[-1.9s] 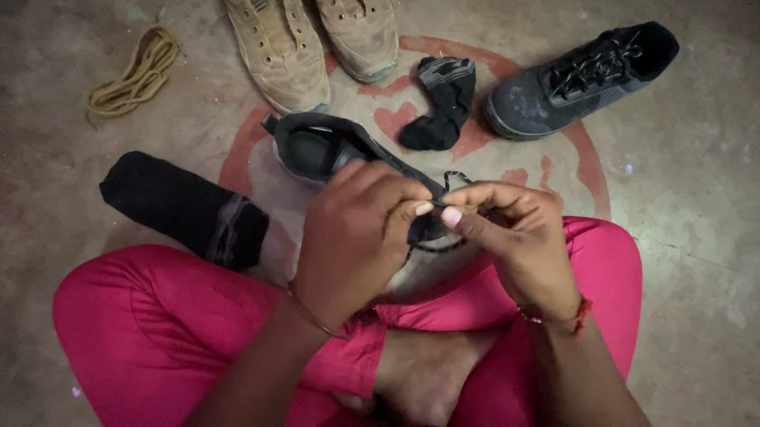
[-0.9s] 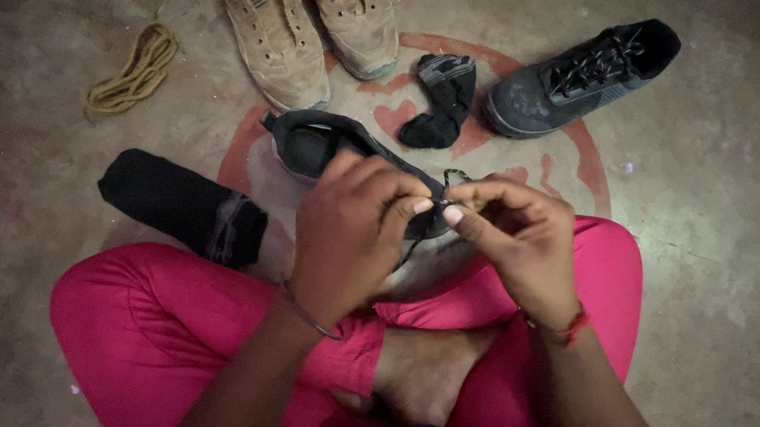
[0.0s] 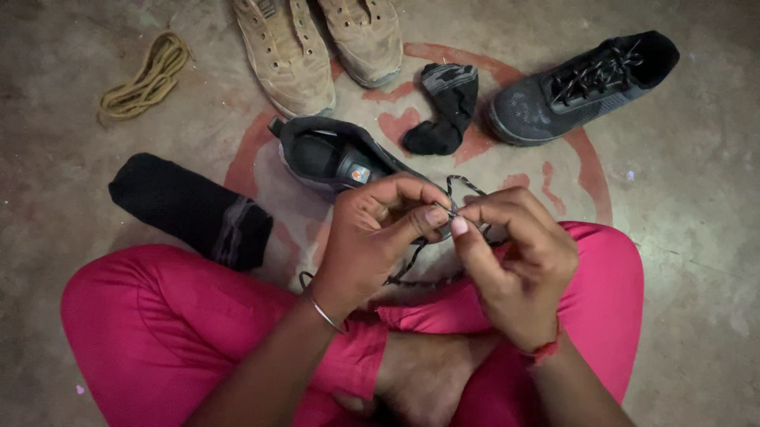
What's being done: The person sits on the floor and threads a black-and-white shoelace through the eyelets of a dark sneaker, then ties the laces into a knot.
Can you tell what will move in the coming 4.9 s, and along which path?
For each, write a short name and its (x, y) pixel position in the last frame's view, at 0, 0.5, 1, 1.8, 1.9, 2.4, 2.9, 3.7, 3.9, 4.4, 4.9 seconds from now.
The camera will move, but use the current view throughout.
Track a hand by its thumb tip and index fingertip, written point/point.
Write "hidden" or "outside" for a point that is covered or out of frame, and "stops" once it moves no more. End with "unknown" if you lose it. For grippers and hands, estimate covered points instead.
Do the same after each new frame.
dark sneaker: (359, 170) (359, 170) (359, 170) (359, 170) (359, 170) (371, 190) (365, 178) (368, 177) (364, 177) (366, 180) (370, 182)
left hand: (440, 209)/(444, 204) (427, 198)/(431, 193) (432, 202)/(436, 197) (404, 189)/(396, 170) (342, 146)/(338, 128) (371, 201)/(378, 194) (395, 185)/(395, 185) (399, 182)/(397, 179) (399, 180)/(396, 179) (399, 182)/(395, 180) (401, 187)/(395, 184)
right hand: (460, 222)/(466, 215) (455, 219)/(465, 198) (451, 214)/(456, 212) (453, 210)/(449, 201) (453, 191)/(450, 184) (445, 186)/(449, 180) (426, 176)/(420, 168) (425, 175)/(423, 162) (425, 179)/(413, 168) (413, 192)/(411, 167) (420, 173)/(414, 166)

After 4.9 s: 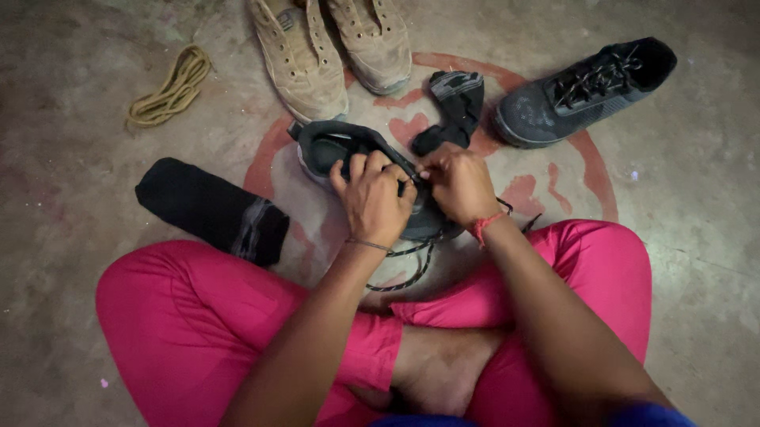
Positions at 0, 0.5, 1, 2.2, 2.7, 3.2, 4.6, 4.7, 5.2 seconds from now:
black-and-white shoelace: (433, 241) (432, 240) (431, 243) (426, 244) (426, 241) (423, 242) (401, 250) stops
dark sneaker: (382, 178) (382, 177) (386, 177) (379, 179) (387, 187) (382, 190) (355, 183) stops
left hand: (411, 186)/(406, 183) (411, 182)/(408, 182) (414, 185)/(402, 187) (402, 184)/(394, 181) (377, 177)/(377, 167) (327, 176)/(318, 168) (365, 203)/(365, 200) (364, 211)/(368, 204) (368, 201)/(372, 206)
right hand: (428, 173)/(423, 166) (422, 179)/(414, 159) (427, 185)/(428, 159) (416, 187)/(421, 160) (415, 192)/(426, 164) (420, 190)/(428, 152) (383, 205)/(389, 201) (381, 207)/(382, 207) (384, 204)/(382, 194)

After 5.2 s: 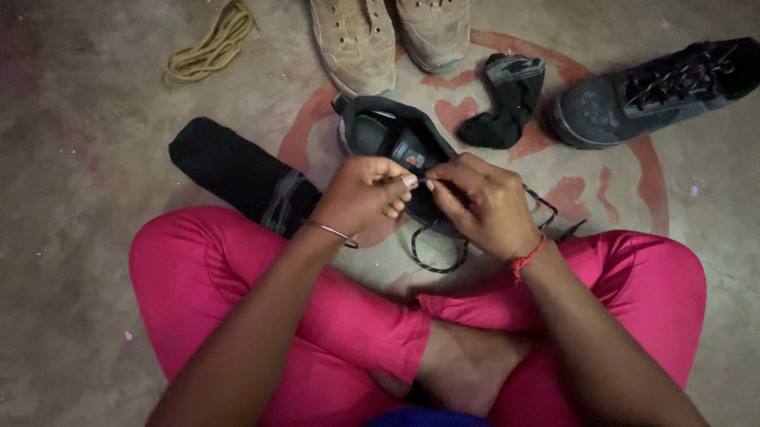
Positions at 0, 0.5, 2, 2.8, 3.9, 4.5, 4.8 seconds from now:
black-and-white shoelace: (442, 232) (441, 227) (441, 221) (439, 217) (449, 212) stops
dark sneaker: (413, 159) (413, 159) (413, 159) (411, 177) (419, 178) stops
left hand: (412, 182)/(415, 188) (416, 188)/(417, 183) (383, 151)/(394, 127) (395, 187)/(396, 164) (403, 180)/(395, 158) (391, 178)/(394, 160) (394, 181)/(390, 160)
right hand: (434, 186)/(433, 176) (437, 183)/(430, 188) (435, 163)/(431, 150) (417, 170)/(407, 162) (424, 167)/(408, 159) (425, 158)/(412, 161) (423, 160)/(411, 159)

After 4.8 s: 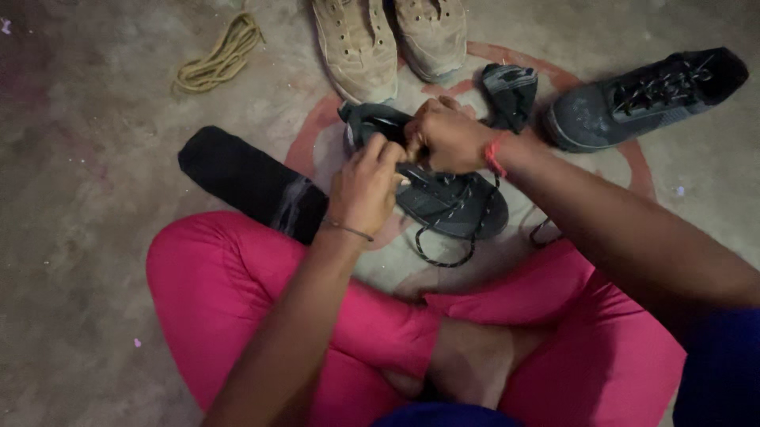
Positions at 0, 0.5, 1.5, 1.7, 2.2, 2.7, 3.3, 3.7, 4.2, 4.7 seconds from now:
black-and-white shoelace: (454, 210) (445, 210) (439, 208) (444, 205) (439, 213) (437, 216) (425, 219) (399, 176) (387, 180) (373, 180)
left hand: (400, 179)/(397, 158) (409, 184)/(391, 169) (406, 183)/(397, 181) (401, 197)/(392, 195) (408, 181)/(398, 171) (410, 172)/(393, 176) (367, 168)/(359, 172) (322, 168)/(317, 172) (340, 155)/(333, 170) (232, 150)/(233, 158)
right hand: (426, 160)/(415, 159) (434, 168)/(417, 166) (418, 172)/(410, 162) (420, 169)/(406, 161) (422, 188)/(406, 156) (423, 186)/(412, 159) (405, 187)/(397, 155) (403, 191)/(394, 158) (409, 191)/(390, 164) (412, 195)/(394, 164)

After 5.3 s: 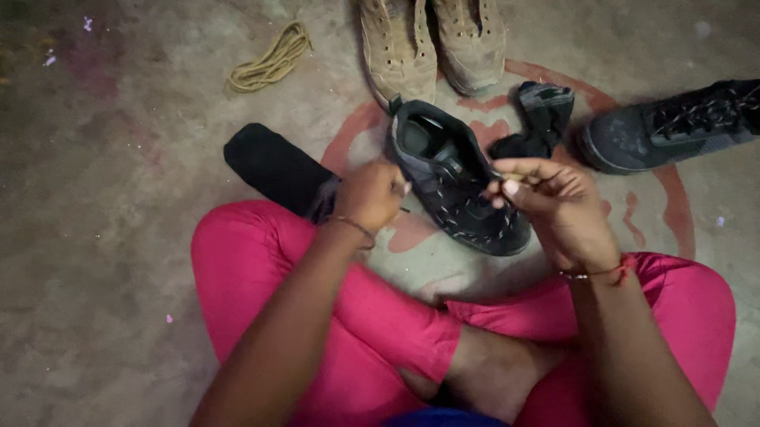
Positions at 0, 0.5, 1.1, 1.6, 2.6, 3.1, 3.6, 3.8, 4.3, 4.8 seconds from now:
black-and-white shoelace: (463, 211) (466, 207) (477, 221) (459, 211) (461, 217) stops
left hand: (407, 186)/(403, 186) (400, 202)/(402, 201) (472, 191)/(473, 182) (449, 187)/(455, 198) (446, 186)/(450, 185) (451, 194)/(456, 187) (449, 195)/(433, 184) (452, 194)/(432, 183) (444, 195)/(434, 187) (441, 195)/(438, 195)
right hand: (510, 188)/(499, 166) (504, 189)/(496, 180) (480, 195)/(468, 196) (464, 199)/(463, 185) (475, 191)/(465, 198) (468, 203)/(466, 198) (466, 203)/(467, 198) (465, 205)/(467, 199) (466, 204)/(468, 197) (477, 204)/(472, 197)

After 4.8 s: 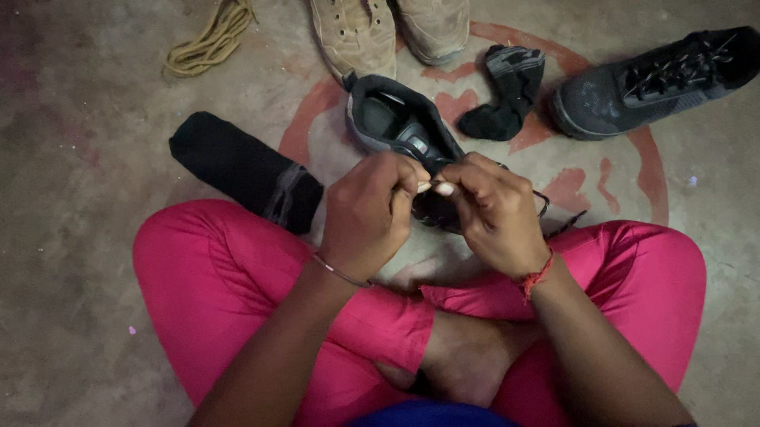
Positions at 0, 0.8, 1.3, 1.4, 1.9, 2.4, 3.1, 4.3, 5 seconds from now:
left hand: (408, 183)/(404, 184) (414, 176)/(402, 174) (413, 182)/(408, 180) (411, 189)/(414, 186) (419, 179)/(413, 155) (416, 184)/(420, 178) (414, 181)/(412, 169) (416, 180)/(413, 175) (422, 184)/(418, 187)
right hand: (450, 187)/(443, 181) (431, 193)/(433, 170) (440, 188)/(446, 181) (440, 191)/(445, 185) (442, 182)/(445, 170) (440, 192)/(436, 187) (441, 189)/(435, 181) (442, 186)/(429, 186) (437, 193)/(441, 186)

